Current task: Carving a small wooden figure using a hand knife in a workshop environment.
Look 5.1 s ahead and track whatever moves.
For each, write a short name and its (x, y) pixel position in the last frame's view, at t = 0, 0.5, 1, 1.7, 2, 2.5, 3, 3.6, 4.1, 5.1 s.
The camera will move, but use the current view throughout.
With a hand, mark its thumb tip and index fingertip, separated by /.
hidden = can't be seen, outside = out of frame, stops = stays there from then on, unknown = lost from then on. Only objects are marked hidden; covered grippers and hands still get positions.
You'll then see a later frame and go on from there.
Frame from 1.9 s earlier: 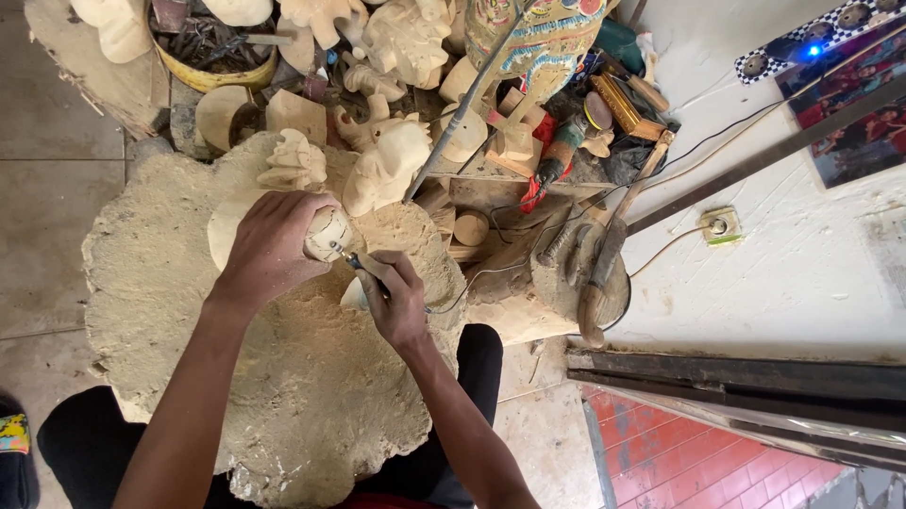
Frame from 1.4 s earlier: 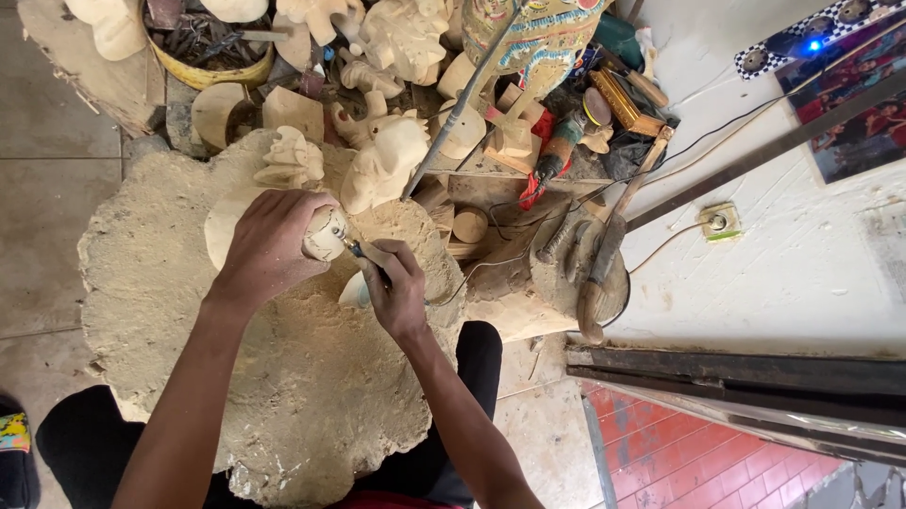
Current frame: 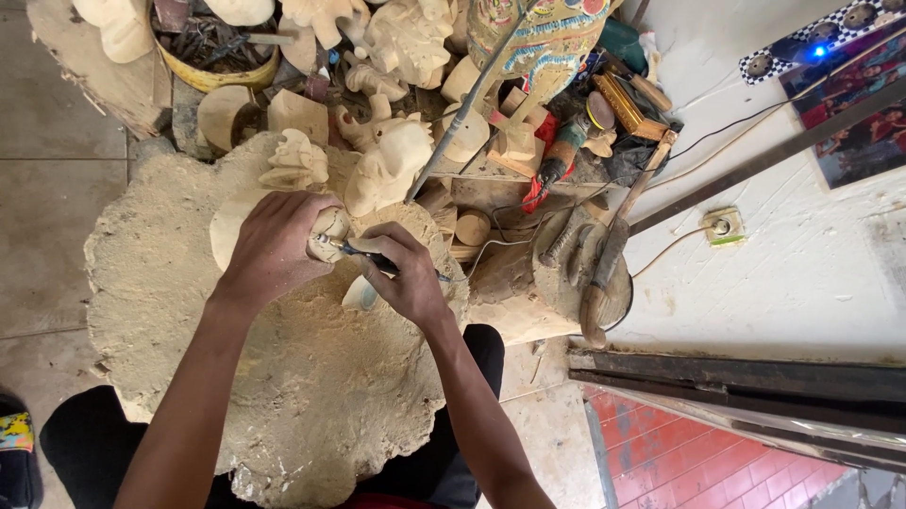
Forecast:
left hand: (333, 263)/(337, 204) (329, 265)/(335, 205) (331, 264)/(335, 204) (332, 264)/(336, 202) (333, 265)/(337, 203) (333, 263)/(337, 202) (330, 264)/(334, 204) (328, 262)/(332, 201) (327, 260)/(331, 198) (347, 250)/(342, 194)

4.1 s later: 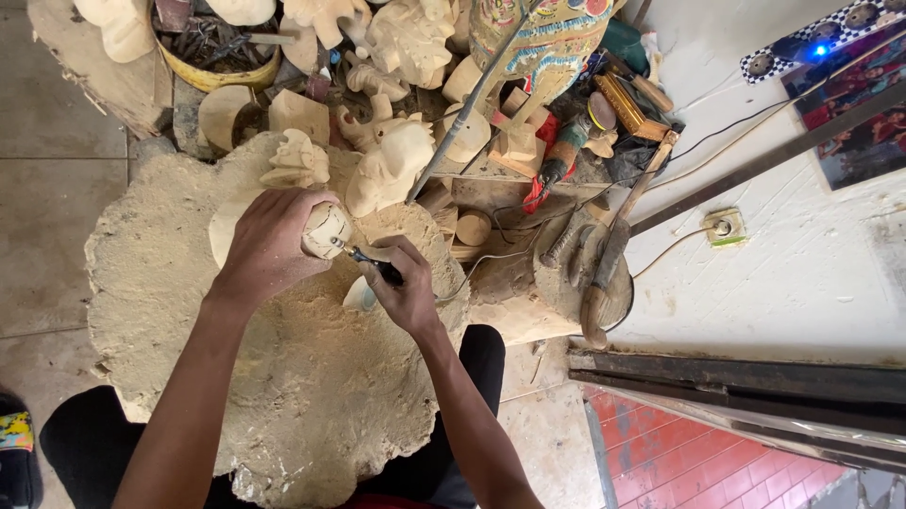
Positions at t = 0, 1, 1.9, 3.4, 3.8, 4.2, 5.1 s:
pale carved wooden figure: (320, 232) (332, 225) (333, 225) (320, 224) (309, 218) (315, 216) (330, 215)
black corded rotary carving tool: (379, 266) (374, 263) (379, 261) (372, 270) (385, 257) (376, 259) (371, 247)
left hand: (328, 262)/(333, 200) (348, 252)/(344, 195) (346, 249)/(346, 196) (335, 248)/(323, 189) (323, 247)/(301, 178) (317, 242)/(306, 175) (332, 244)/(329, 182)
right hand: (360, 263)/(362, 249) (356, 258)/(355, 243) (363, 256)/(365, 242) (355, 266)/(357, 255) (380, 257)/(384, 248) (367, 256)/(373, 245) (369, 243)/(372, 231)

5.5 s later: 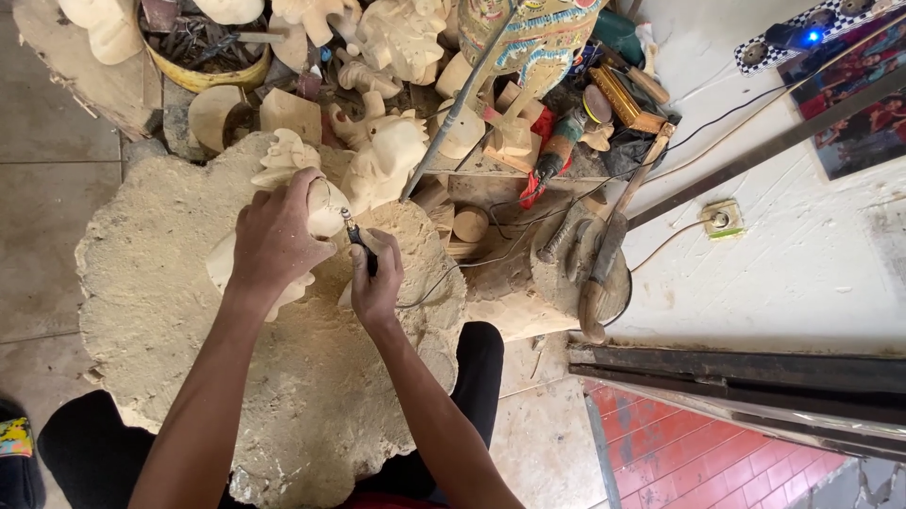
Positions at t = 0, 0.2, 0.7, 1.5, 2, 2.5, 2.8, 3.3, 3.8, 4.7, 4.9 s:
pale carved wooden figure: (320, 213) (320, 213) (319, 213) (298, 219) (298, 222) (305, 223) (306, 223) (307, 224) (314, 226) (318, 224) (310, 212)
black corded rotary carving tool: (362, 246) (362, 246) (359, 247) (341, 253) (352, 247) (357, 243) (344, 253) (354, 248) (360, 247) stops
left hand: (322, 244)/(317, 177) (323, 245)/(318, 177) (323, 244)/(318, 179) (322, 262)/(311, 157) (317, 253)/(322, 162) (318, 262)/(331, 168) (319, 261)/(329, 169) (320, 262)/(332, 171) (321, 268)/(338, 179) (325, 264)/(327, 181) (310, 251)/(314, 171)
right hand: (360, 244)/(363, 231) (359, 245)/(362, 232) (355, 246)/(359, 232) (337, 251)/(340, 237) (348, 247)/(351, 233) (356, 246)/(360, 230) (340, 253)/(345, 236) (348, 248)/(353, 233) (357, 248)/(361, 232) stops

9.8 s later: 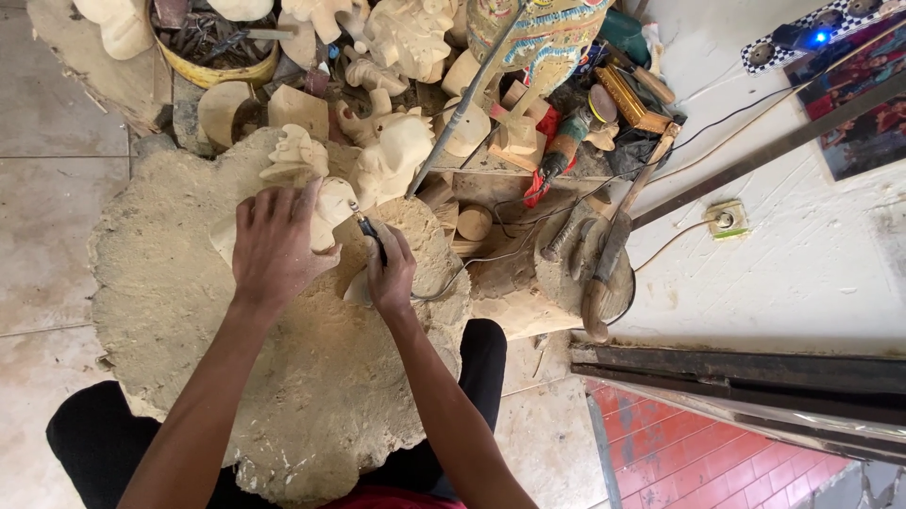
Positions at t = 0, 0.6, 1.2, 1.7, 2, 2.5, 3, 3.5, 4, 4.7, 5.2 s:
pale carved wooden figure: (326, 208) (324, 208) (325, 207) (323, 207) (323, 206) (323, 207) (325, 207) (325, 207) (318, 206) (294, 217) (296, 203)
black corded rotary carving tool: (372, 236) (367, 241) (358, 249) (362, 244) (357, 246) (367, 240) (371, 239) (360, 246) (374, 236) stops
left hand: (334, 249)/(314, 178) (333, 248)/(310, 177) (335, 248)/(312, 178) (332, 247)/(308, 177) (332, 250)/(311, 177) (332, 250)/(307, 179) (335, 249)/(312, 178) (333, 248)/(310, 176) (332, 248)/(304, 174) (320, 239)/(304, 182) (316, 218)/(303, 156)
right hand: (367, 235)/(371, 220) (363, 238)/(364, 223) (349, 247)/(351, 233) (358, 242)/(361, 226) (351, 245)/(353, 230) (363, 239)/(367, 224) (364, 239)/(368, 223) (354, 245)/(355, 231) (370, 237)/(373, 220) stops

